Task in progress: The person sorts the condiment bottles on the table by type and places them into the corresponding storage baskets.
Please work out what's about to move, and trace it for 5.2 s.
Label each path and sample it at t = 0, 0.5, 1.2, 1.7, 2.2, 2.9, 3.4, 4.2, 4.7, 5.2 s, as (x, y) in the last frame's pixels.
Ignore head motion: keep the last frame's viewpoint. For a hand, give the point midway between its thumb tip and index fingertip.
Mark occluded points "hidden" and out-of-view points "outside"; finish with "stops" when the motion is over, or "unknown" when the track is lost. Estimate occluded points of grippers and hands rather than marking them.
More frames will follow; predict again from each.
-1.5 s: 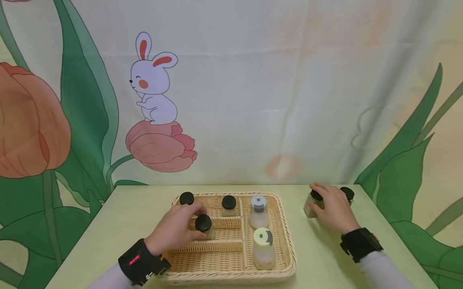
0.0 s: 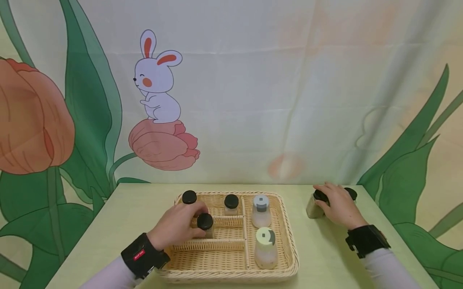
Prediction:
black-lidded jar of tan spice: (316, 204) (315, 203) (306, 217) (288, 233) (272, 244) (262, 243) (251, 231) (234, 212) (233, 213) (231, 217)
left hand: (207, 222) (214, 211) (249, 219) (271, 228) (276, 232) (270, 232) (260, 225) (241, 209) (238, 211) (234, 212)
right hand: (312, 192) (310, 191) (302, 203) (286, 220) (269, 237) (264, 240) (262, 236) (276, 216) (304, 195) (321, 191)

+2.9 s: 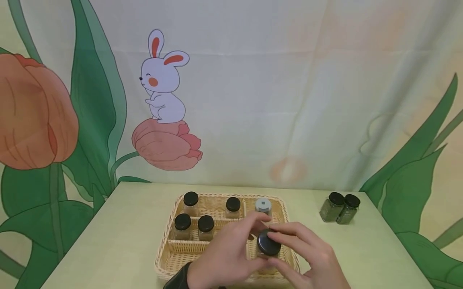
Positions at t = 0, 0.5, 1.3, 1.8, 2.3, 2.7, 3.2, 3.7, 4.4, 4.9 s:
black-lidded jar of tan spice: (267, 246) (256, 235) (238, 214) (236, 216) (234, 219) (234, 224) (234, 226) stops
left hand: (273, 236) (263, 228) (243, 212) (240, 213) (236, 215) (235, 222) (235, 224) stops
right hand: (266, 244) (265, 240) (279, 220) (307, 199) (324, 196) (330, 197) stops

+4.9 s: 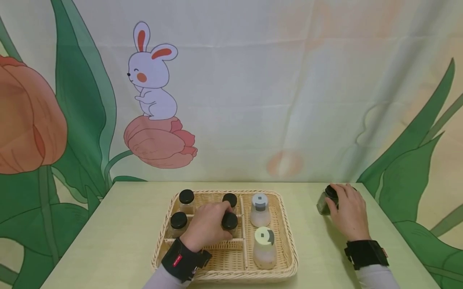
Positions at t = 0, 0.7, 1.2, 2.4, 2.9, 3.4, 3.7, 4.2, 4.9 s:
black-lidded jar of green herbs: (326, 200) (326, 202) (326, 202) (318, 198) (306, 205) (284, 233) (273, 244) (271, 252) (268, 255)
left hand: (232, 223) (232, 219) (230, 219) (231, 211) (246, 209) (264, 228) (272, 241) (274, 246) (273, 252)
right hand: (325, 190) (325, 190) (325, 190) (316, 186) (304, 192) (280, 217) (266, 234) (263, 243) (259, 249)

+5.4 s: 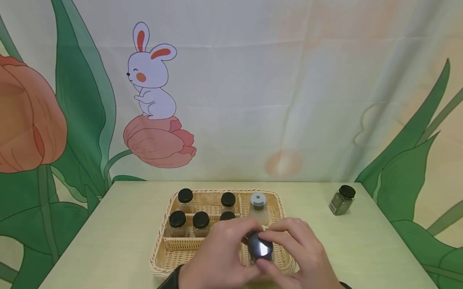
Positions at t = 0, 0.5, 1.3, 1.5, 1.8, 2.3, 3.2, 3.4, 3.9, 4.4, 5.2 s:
black-lidded jar of green herbs: (260, 249) (249, 241) (222, 228) (213, 229) (196, 232) (180, 238) (171, 251) (171, 251) (172, 251) (174, 251) (175, 248)
left hand: (266, 247) (258, 240) (230, 226) (220, 228) (203, 230) (186, 235) (178, 250) (179, 250) (182, 248) (181, 247) (182, 241)
right hand: (256, 243) (261, 236) (293, 200) (300, 194) (315, 187) (334, 188) (336, 192) stops

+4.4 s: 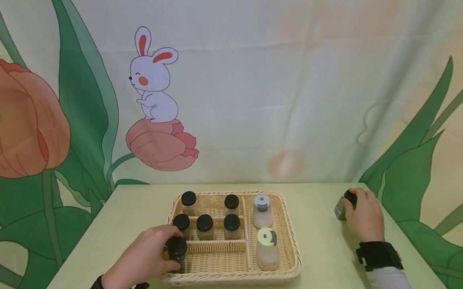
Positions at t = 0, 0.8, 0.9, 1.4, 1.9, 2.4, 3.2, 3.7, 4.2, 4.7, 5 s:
black-lidded labeled herb jar: (344, 205) (344, 206) (343, 205) (338, 199) (324, 202) (307, 222) (270, 253) (265, 255) (257, 255) (233, 235) (226, 238)
left hand: (185, 251) (185, 244) (186, 242) (194, 237) (210, 238) (239, 243) (273, 253) (268, 260) (264, 256) (238, 237) (230, 240)
right hand: (343, 192) (342, 192) (341, 192) (335, 187) (320, 187) (303, 203) (263, 249) (257, 257) (255, 256) (286, 228) (299, 211)

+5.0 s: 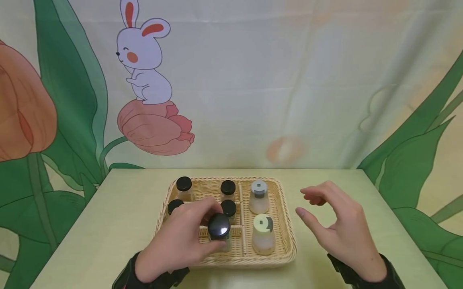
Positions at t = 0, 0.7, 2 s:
black-lidded labeled herb jar: (220, 231) (224, 239) (228, 242)
left hand: (225, 229) (228, 235) (232, 238)
right hand: (297, 201) (312, 192) (316, 187)

